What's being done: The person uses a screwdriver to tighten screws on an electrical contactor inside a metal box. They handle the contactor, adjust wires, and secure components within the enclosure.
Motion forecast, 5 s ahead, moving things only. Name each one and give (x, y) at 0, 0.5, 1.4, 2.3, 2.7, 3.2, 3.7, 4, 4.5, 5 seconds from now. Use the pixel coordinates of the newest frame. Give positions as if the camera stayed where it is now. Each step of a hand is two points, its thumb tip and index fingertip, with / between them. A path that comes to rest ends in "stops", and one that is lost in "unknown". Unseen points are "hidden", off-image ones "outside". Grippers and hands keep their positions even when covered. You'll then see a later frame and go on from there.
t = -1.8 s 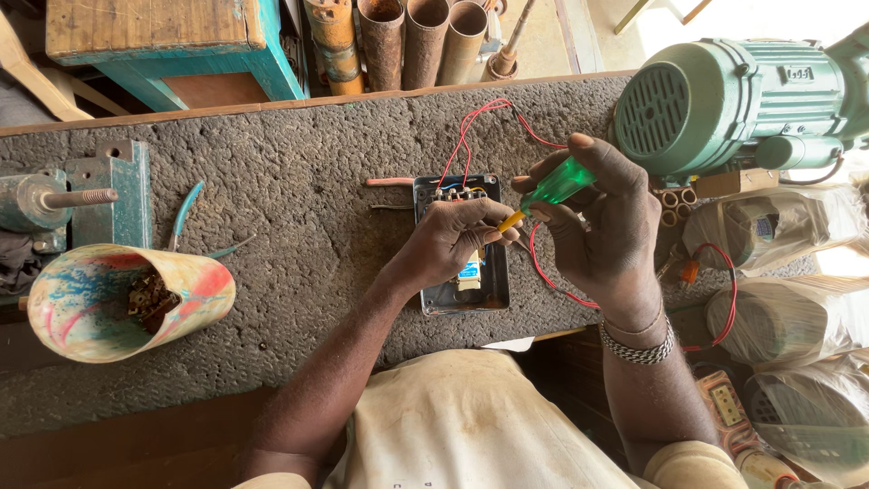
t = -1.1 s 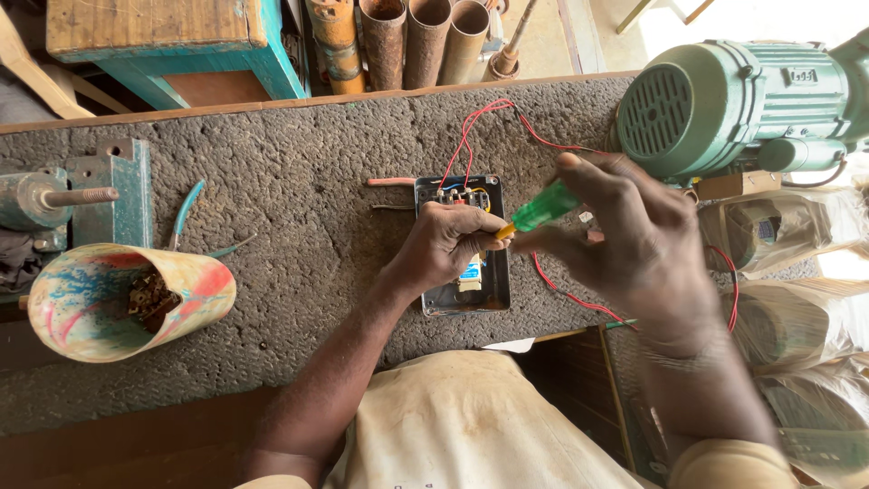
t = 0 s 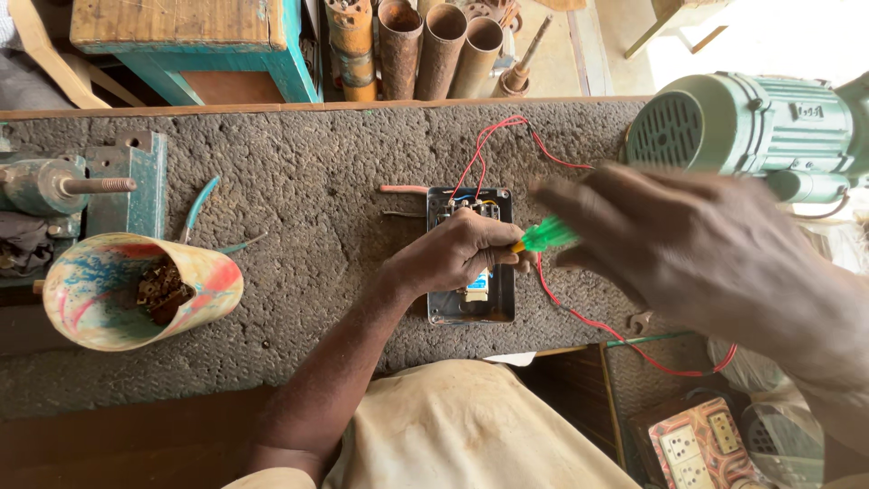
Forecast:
green and yellow screwdriver: (532, 240) (541, 238) (542, 243) (527, 250) (530, 249) (574, 244) (603, 251) (582, 217) (599, 223) (428, 176)
left hand: (523, 263)/(536, 252) (531, 262)/(537, 264) (532, 261)/(534, 263) (518, 264)/(511, 277) (511, 249)/(499, 275) (509, 257)/(513, 277) (512, 257)/(508, 281) (519, 250)/(520, 267) (522, 247)/(516, 271) (418, 194)/(445, 215)
right hand: (562, 270)/(559, 202) (563, 259)/(607, 218) (569, 270)/(586, 229) (581, 261)/(545, 225) (573, 246)/(551, 217) (596, 265)/(578, 271) (623, 261)/(597, 269) (603, 221)/(589, 235) (655, 203)/(593, 232) (581, 194)/(568, 176)

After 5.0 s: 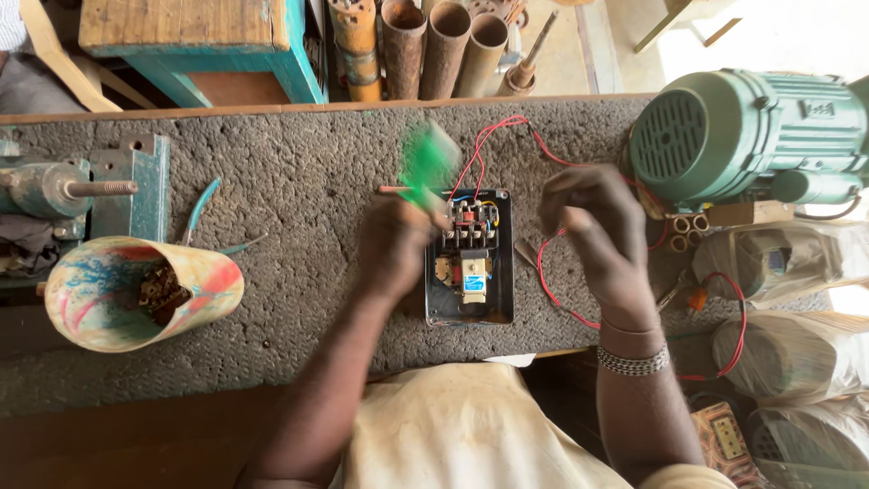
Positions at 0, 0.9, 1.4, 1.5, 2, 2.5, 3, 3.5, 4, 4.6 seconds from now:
green and yellow screwdriver: (418, 187) (323, 216) (327, 214) (325, 214) (318, 209) (315, 208) (317, 203) (324, 200) (327, 206) (345, 209)
red cable with orange plug: (539, 261) (539, 261) (539, 261) (539, 261) (603, 224) (657, 216) (612, 223) (596, 228) (565, 240) (577, 213)
left hand: (407, 207)/(437, 225) (327, 217)/(318, 228) (337, 223)/(329, 224) (333, 226)/(326, 229) (325, 229)/(319, 225) (321, 231)/(322, 227) (325, 217)/(325, 212) (329, 222)/(331, 220) (335, 221)/(333, 216) (360, 217)/(357, 203)
right hand: (565, 212)/(555, 191) (527, 272)/(535, 244) (771, 319)/(785, 315) (782, 320)/(793, 316) (699, 287)/(701, 287) (758, 385)/(757, 358) (743, 411)/(743, 399) (744, 426)/(735, 417) (739, 438)/(731, 429) (536, 255)/(525, 220)

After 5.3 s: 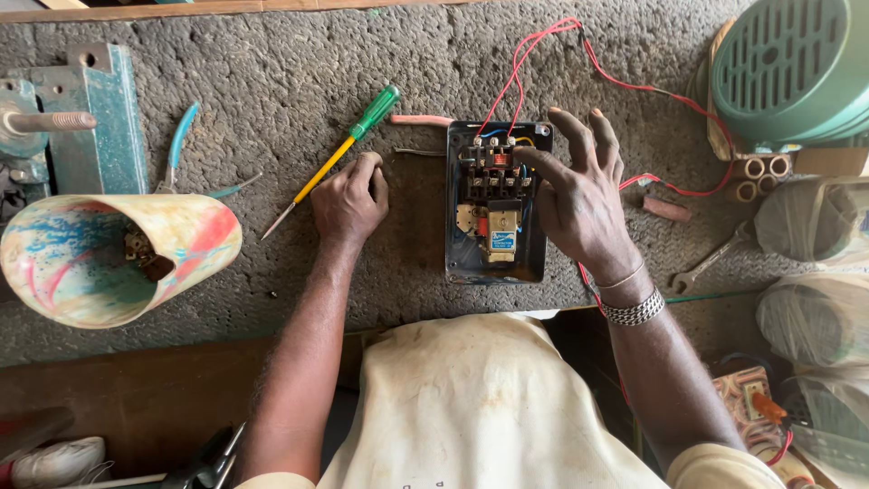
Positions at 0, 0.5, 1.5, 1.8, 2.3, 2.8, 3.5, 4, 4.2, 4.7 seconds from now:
right hand: (546, 189)/(519, 153) (563, 180)/(534, 147) (554, 168)/(522, 148) (549, 172)/(523, 154) (555, 175)/(522, 152) stops

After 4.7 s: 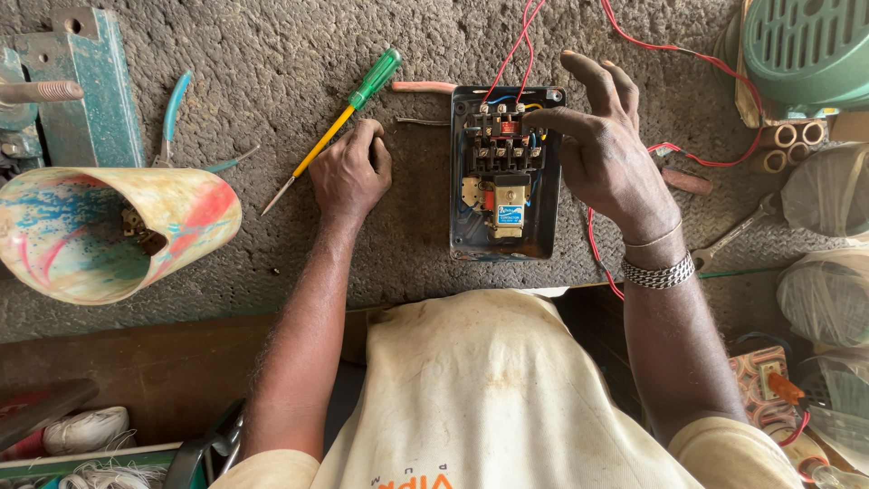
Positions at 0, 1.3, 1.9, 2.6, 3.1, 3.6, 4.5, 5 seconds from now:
right hand: (570, 144)/(528, 119) (542, 150)/(503, 129) (559, 140)/(525, 123) (565, 143)/(527, 119) (565, 145)/(529, 123) (564, 147)/(528, 122) (558, 141)/(518, 114) (562, 147)/(527, 121)

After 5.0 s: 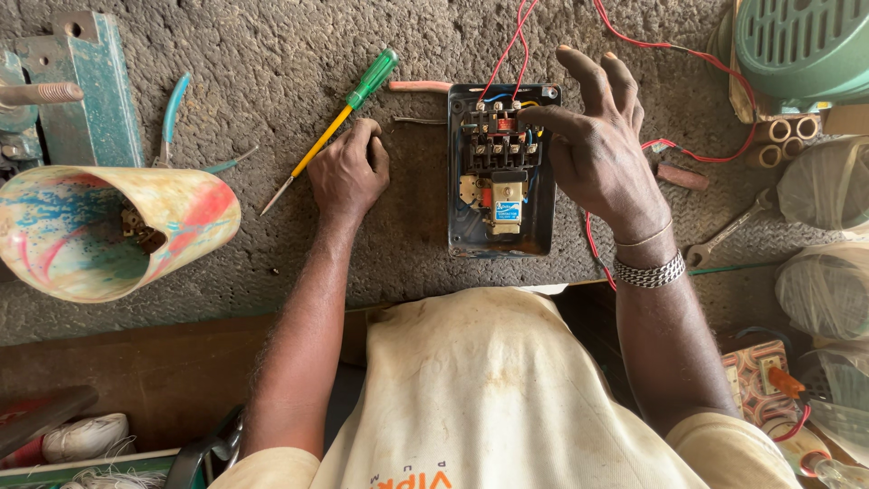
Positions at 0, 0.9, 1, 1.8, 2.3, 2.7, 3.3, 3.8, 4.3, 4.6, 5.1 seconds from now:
red cable with orange plug: (649, 143) (649, 143) (649, 143) (649, 143) (649, 143) (649, 143) (596, 163) (588, 185) (592, 181) (597, 180) (591, 168)
left hand: (372, 138)/(372, 134) (370, 137)/(371, 134) (370, 138)/(371, 134) (370, 136)/(372, 135) (371, 134)/(372, 131) (381, 137)/(379, 130) (343, 158)/(345, 154) (377, 144)/(377, 135) (377, 142)/(376, 133) (375, 143)/(375, 136) (333, 135)/(322, 133)
right hand: (559, 144)/(524, 118) (529, 150)/(496, 129) (541, 144)/(501, 118) (554, 150)/(519, 122) (535, 150)/(498, 124) (583, 176)/(564, 131) (764, 386)/(800, 370) (784, 396)/(794, 394) (789, 395)/(812, 394) (768, 343)/(784, 344) (706, 219)/(741, 187)

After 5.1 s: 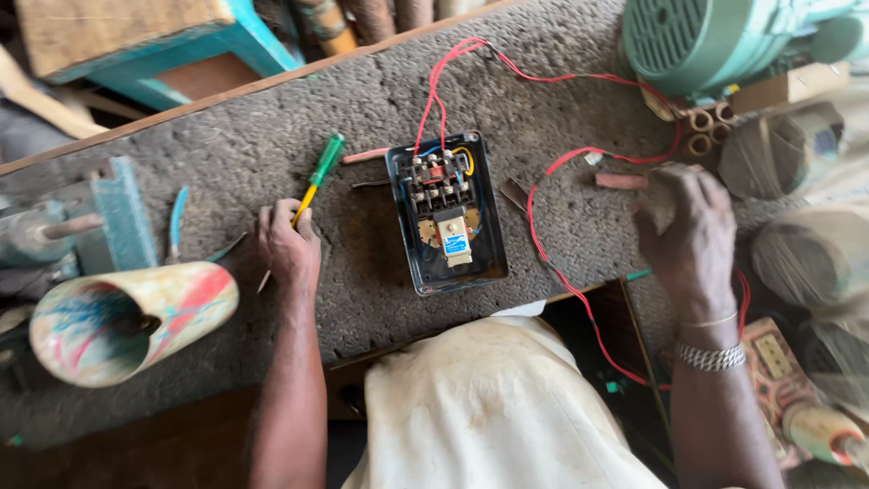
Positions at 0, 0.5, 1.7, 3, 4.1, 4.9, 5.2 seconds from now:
green and yellow screwdriver: (303, 206) (445, 302) (483, 317) (481, 289) (481, 288) (481, 293) (479, 296)
left hand: (309, 206)/(298, 206) (429, 296)/(435, 293) (380, 184)/(477, 163) (399, 191)/(480, 178) (416, 201)/(475, 173) (422, 195)/(476, 173) (417, 191)/(474, 175)
right hand: (638, 210)/(654, 174) (493, 331)/(479, 296) (487, 370)/(496, 358) (487, 332)/(499, 317) (489, 333)/(499, 311) (503, 337)/(490, 314) (491, 335)/(486, 316)

